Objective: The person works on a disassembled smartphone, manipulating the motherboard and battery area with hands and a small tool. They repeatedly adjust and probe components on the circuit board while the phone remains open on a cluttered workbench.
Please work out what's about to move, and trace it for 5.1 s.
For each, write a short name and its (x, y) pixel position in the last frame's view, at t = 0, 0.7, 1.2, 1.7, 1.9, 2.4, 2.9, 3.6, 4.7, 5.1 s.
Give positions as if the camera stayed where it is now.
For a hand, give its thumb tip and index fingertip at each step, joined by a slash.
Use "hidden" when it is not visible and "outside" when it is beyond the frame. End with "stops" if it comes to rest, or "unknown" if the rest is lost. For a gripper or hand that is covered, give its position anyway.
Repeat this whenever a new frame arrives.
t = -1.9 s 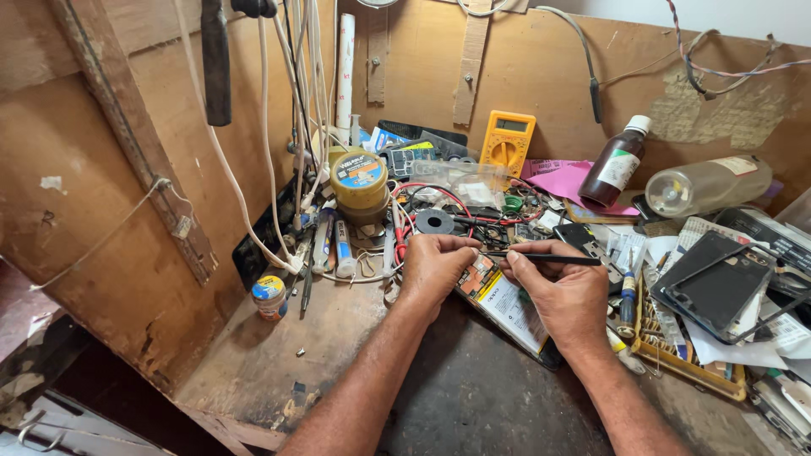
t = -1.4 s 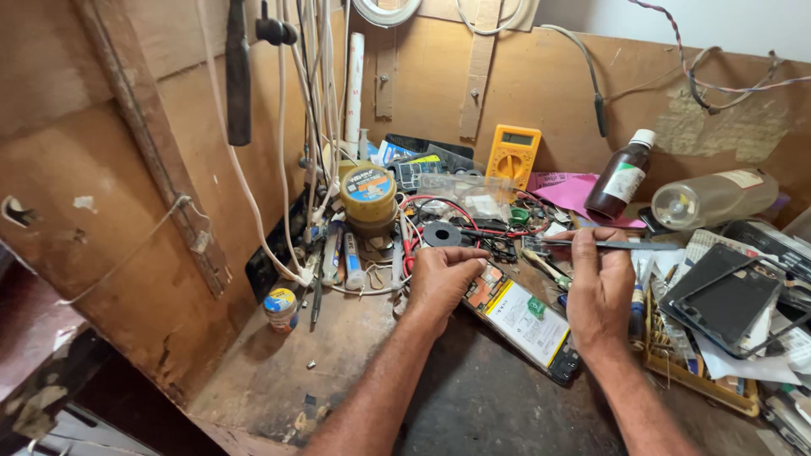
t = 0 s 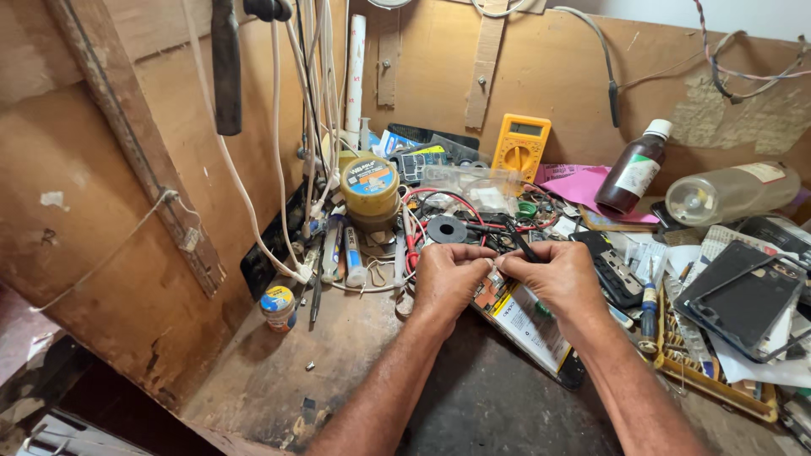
black tweezers: (522, 244) (564, 241) (527, 248) (524, 247) (524, 248) (525, 249) (525, 249) (532, 244) (535, 244) (538, 247)
left hand: (488, 263)/(493, 257) (487, 259)/(495, 255) (489, 259)/(495, 254) (491, 259)/(496, 257) (491, 259)/(496, 259) (491, 260)/(498, 257) (491, 259)/(498, 257) (499, 273)/(500, 254) (499, 280)/(500, 255) (500, 283)/(502, 255)
right hand: (501, 261)/(502, 264) (536, 245)/(534, 239) (506, 262)/(506, 264) (505, 263)/(505, 267) (504, 263)/(504, 266) (505, 263)/(505, 267) (507, 266)/(506, 268) (510, 261)/(510, 266) (518, 263)/(516, 265) (517, 264)/(516, 271)

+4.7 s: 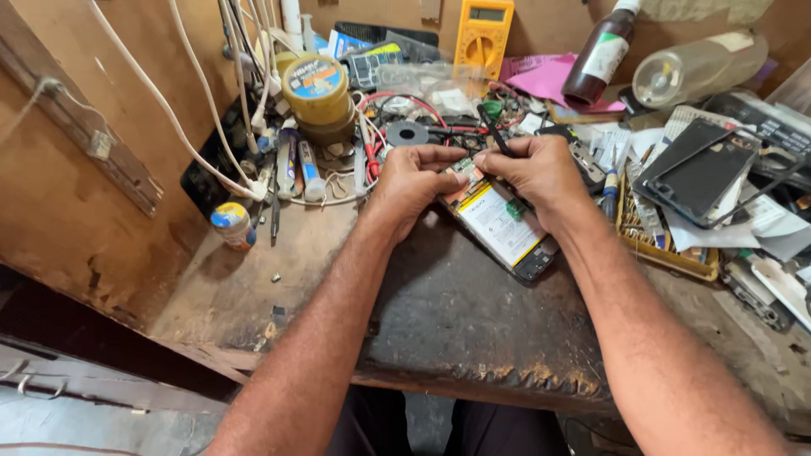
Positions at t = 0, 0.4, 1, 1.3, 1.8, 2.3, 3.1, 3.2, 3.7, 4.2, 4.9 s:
black tweezers: (497, 137) (499, 142) (499, 140) (500, 140) (500, 141) (498, 141) (575, 136) (573, 136) (534, 163) (523, 168) (519, 168)
left hand: (462, 179)/(463, 154) (463, 182)/(465, 154) (466, 179)/(469, 155) (466, 182)/(467, 158) (467, 182)/(468, 158) (465, 183)/(466, 158) (468, 184)/(471, 167) (465, 178)/(466, 163) (448, 171)/(458, 151) stops
right hand: (479, 159)/(479, 161) (479, 160)/(479, 168) (481, 159)/(479, 165) (482, 159)/(481, 166) (481, 160)/(481, 166) (482, 162)/(482, 169) (550, 130)/(542, 128) (535, 140)/(534, 132) (493, 157)/(491, 151) (485, 163)/(482, 163) (482, 163)/(480, 162)

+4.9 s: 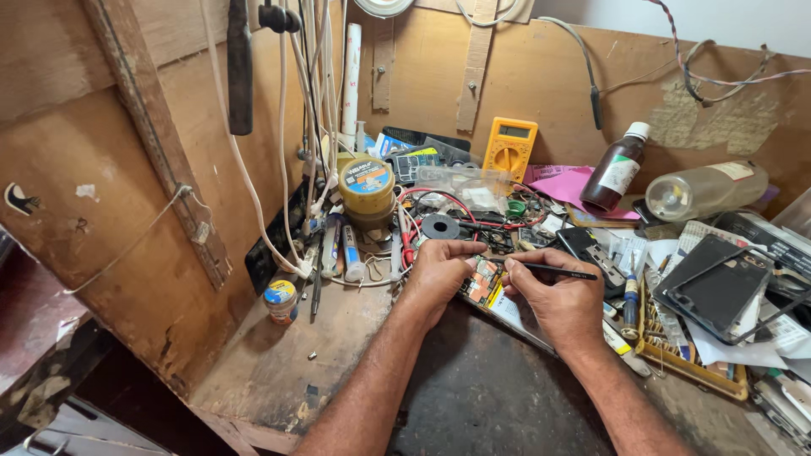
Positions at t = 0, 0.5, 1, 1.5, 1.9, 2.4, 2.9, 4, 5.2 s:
opened smartphone with exposed battery: (509, 307) (510, 307) (514, 303) (526, 305) (525, 305) (524, 306) (524, 307) (514, 305) (508, 305)
black tweezers: (544, 267) (543, 268) (561, 261) (493, 226) (414, 230) (380, 254) stops
small metal blade tool: hidden hidden hidden hidden hidden hidden (583, 303) (504, 260) (506, 265)
left hand: (476, 264)/(487, 248) (477, 265)/(488, 246) (474, 266)/(484, 247) (473, 266)/(483, 246) (486, 262)/(473, 237) (471, 269)/(482, 247) stops
right hand: (511, 263)/(509, 261) (510, 264)/(508, 263) (527, 253)/(525, 248) (526, 199)/(511, 211) (387, 233)/(399, 240) (542, 251)/(539, 257) (577, 298)/(590, 294) (514, 267)/(515, 254) (505, 272)/(501, 258)

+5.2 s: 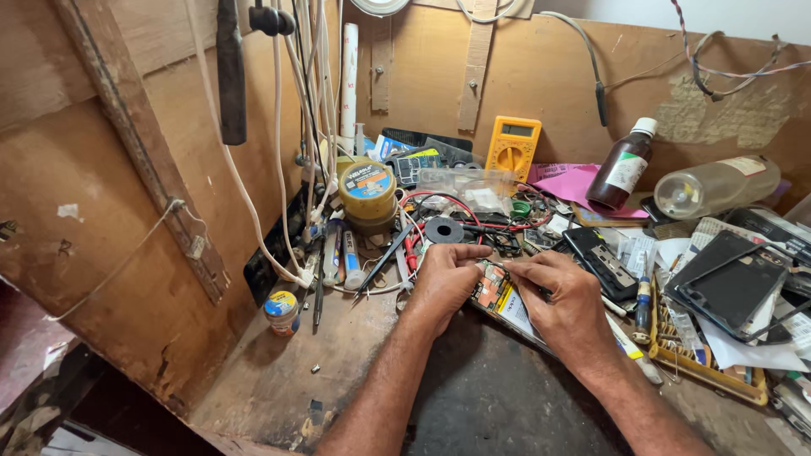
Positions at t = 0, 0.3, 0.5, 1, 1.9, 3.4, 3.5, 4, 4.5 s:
opened smartphone with exposed battery: (516, 310) (516, 311) (517, 311) (516, 311) (515, 310) (518, 311) (525, 309) (533, 312) (532, 306)
small metal blade tool: (513, 270) (514, 271) (513, 270) (513, 272) (503, 270) (518, 272) (552, 261) (589, 275) (605, 280)
left hand: (480, 274)/(491, 251) (479, 274)/(490, 252) (481, 273)/(491, 251) (481, 274)/(492, 251) (483, 274)/(490, 250) (485, 270)/(488, 245) (483, 273)/(487, 245) (492, 272)/(487, 240) (491, 262)/(482, 233)
right hand: (513, 278)/(508, 263) (512, 278)/(507, 264) (511, 278)/(506, 263) (514, 279)/(506, 264) (513, 280)/(506, 264) (520, 275)/(514, 259) (546, 263)/(545, 245) (586, 275)/(588, 262) (580, 258)/(585, 258)

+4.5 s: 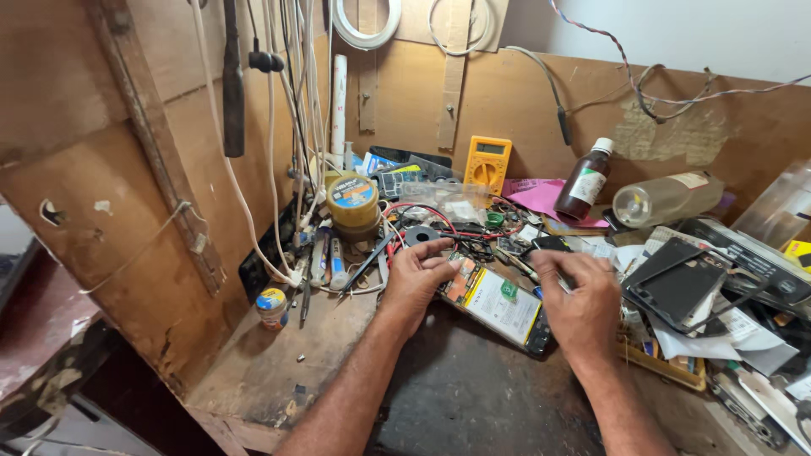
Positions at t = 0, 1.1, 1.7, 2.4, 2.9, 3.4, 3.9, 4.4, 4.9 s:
opened smartphone with exposed battery: (498, 304) (486, 282) (472, 299) (478, 299) (470, 296) stops
small metal blade tool: (558, 277) hidden hidden (525, 264) (496, 282) (492, 278) (497, 280) stops
left hand: (461, 264)/(454, 239) (471, 271)/(475, 260) (474, 309)/(454, 274) (486, 325)/(461, 271) stops
right hand: (536, 258)/(541, 259) (552, 248)/(544, 261) (556, 249)/(551, 265) (522, 266)/(520, 269) (500, 285)/(498, 277) (495, 279)/(493, 278) (503, 285)/(499, 278) (504, 290)/(506, 287) (507, 289)/(502, 288)

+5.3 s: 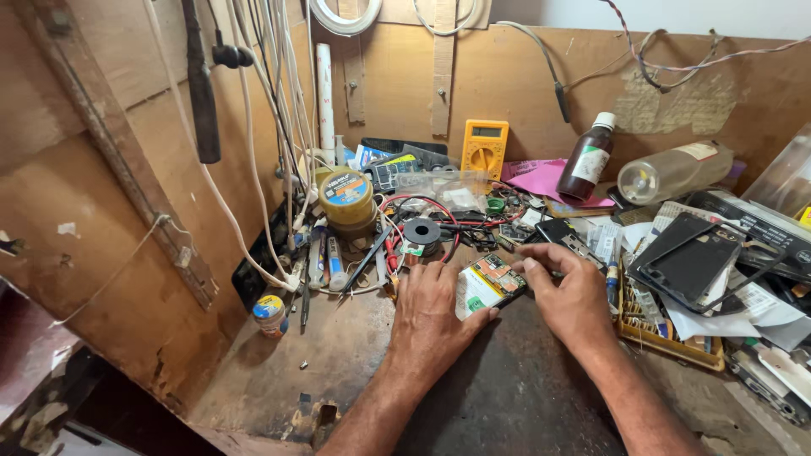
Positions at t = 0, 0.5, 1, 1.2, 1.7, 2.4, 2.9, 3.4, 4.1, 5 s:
opened smartphone with exposed battery: (476, 290) (475, 291) (491, 284) (492, 283) (494, 281) (494, 281) (490, 279) stops
small metal blade tool: (520, 262) (500, 285) (534, 273) (537, 276) (531, 280) hidden hidden hidden hidden hidden
worn toothbrush: (509, 244) (509, 244) (509, 244) (509, 244) (509, 244) (509, 244) (557, 200) (535, 294) (524, 300) (517, 298)
left hand: (492, 318)/(461, 269) (490, 318)/(461, 271) (492, 315)/(490, 250) (494, 315)/(495, 263) (493, 315)/(497, 284) (492, 308)/(496, 282) (488, 308)/(490, 281) (489, 309)/(491, 287) stops
right hand: (526, 264)/(518, 257) (507, 295)/(503, 269) (539, 273)/(537, 259) (538, 276)/(537, 264) (538, 279)/(534, 267) (554, 268)/(560, 260) (556, 219)/(567, 218) (544, 303)/(548, 289) (532, 316)/(527, 293) (523, 308)/(518, 289)

